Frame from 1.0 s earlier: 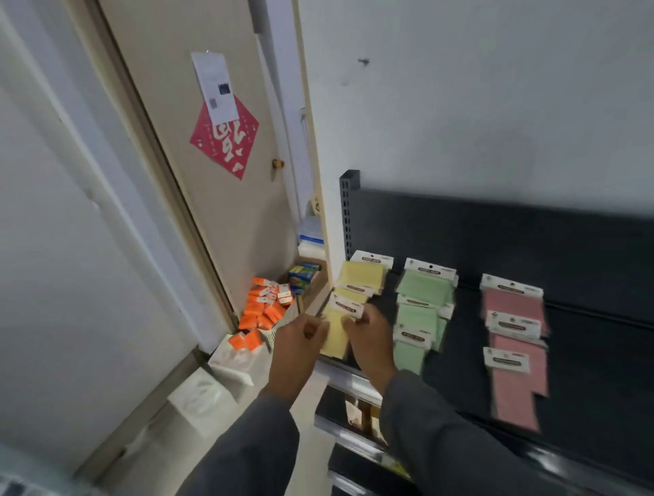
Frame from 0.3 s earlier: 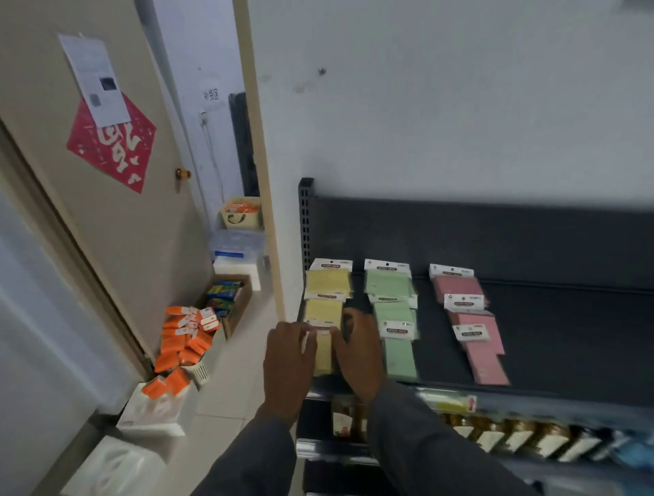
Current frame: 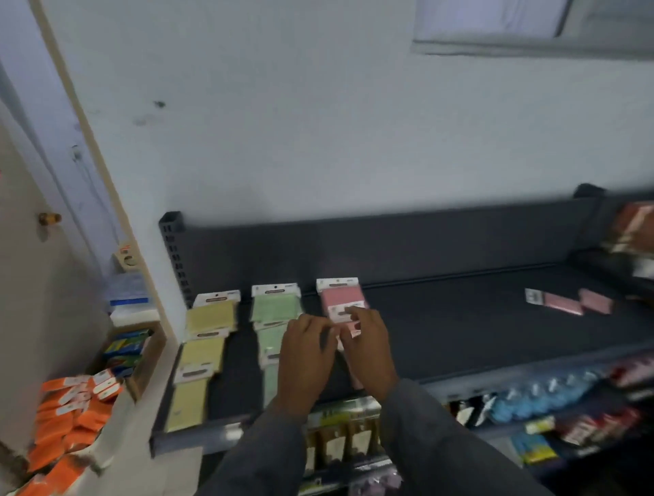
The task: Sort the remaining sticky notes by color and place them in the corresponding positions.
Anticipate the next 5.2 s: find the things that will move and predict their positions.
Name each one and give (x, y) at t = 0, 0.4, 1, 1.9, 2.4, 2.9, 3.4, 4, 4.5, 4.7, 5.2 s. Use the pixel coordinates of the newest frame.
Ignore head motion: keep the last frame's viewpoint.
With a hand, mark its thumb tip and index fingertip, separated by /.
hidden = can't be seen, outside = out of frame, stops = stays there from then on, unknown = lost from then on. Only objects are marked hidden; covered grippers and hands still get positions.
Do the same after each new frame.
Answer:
narrow pink sticky note pack: (557, 302) (557, 302) (568, 287) (610, 263) (560, 271) (412, 304) (359, 355) (367, 359) stops
wide pink sticky note pack: (596, 301) (596, 301) (603, 302) (609, 267) (549, 273) (409, 300) (360, 347) (356, 331) stops
left hand: (329, 329)/(332, 326) (555, 323)/(553, 320) (589, 295)/(564, 290) (616, 262)/(624, 270) (566, 262)/(573, 269) (420, 310)/(415, 291) (362, 355)/(359, 348) (353, 352)/(359, 345) (342, 331)/(356, 334) (328, 305)/(330, 314) (329, 286)/(346, 300)
right hand: (344, 326)/(346, 313) (568, 325)/(563, 314) (606, 293)/(622, 308) (614, 259)/(617, 256) (569, 263)/(566, 254) (429, 290)/(425, 265) (367, 342)/(366, 322) (374, 341)/(376, 328) (367, 335)/(365, 318) (380, 300)/(386, 296) (369, 286)/(362, 282)

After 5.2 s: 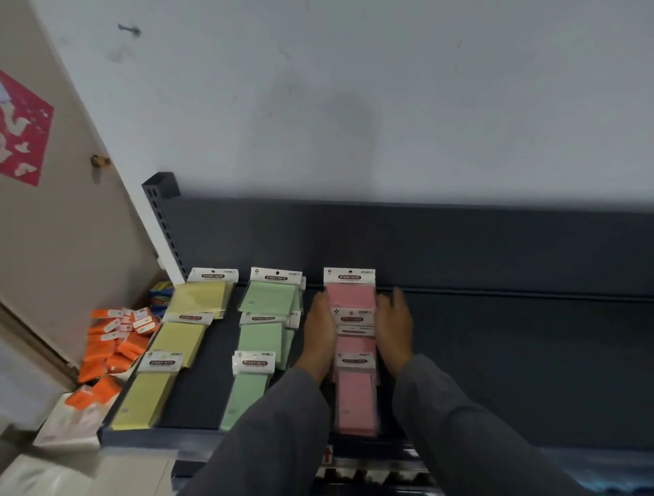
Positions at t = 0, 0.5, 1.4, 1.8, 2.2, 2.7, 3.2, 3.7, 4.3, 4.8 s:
left hand: (327, 290)/(348, 308) (240, 364)/(244, 351) (224, 326)/(248, 330) (239, 288)/(259, 301) (230, 283)/(249, 298) (229, 273)/(252, 287) (218, 352)/(244, 352) (92, 338)/(113, 320) (116, 335)/(154, 340) (165, 271)/(184, 283)
right hand: (381, 297)/(374, 289) (246, 367)/(274, 347) (255, 350)/(253, 331) (267, 308)/(273, 298) (280, 296)/(281, 296) (280, 284)/(290, 280) (256, 351)/(290, 341) (168, 346)/(204, 325) (148, 344)/(155, 333) (183, 296)/(189, 294)

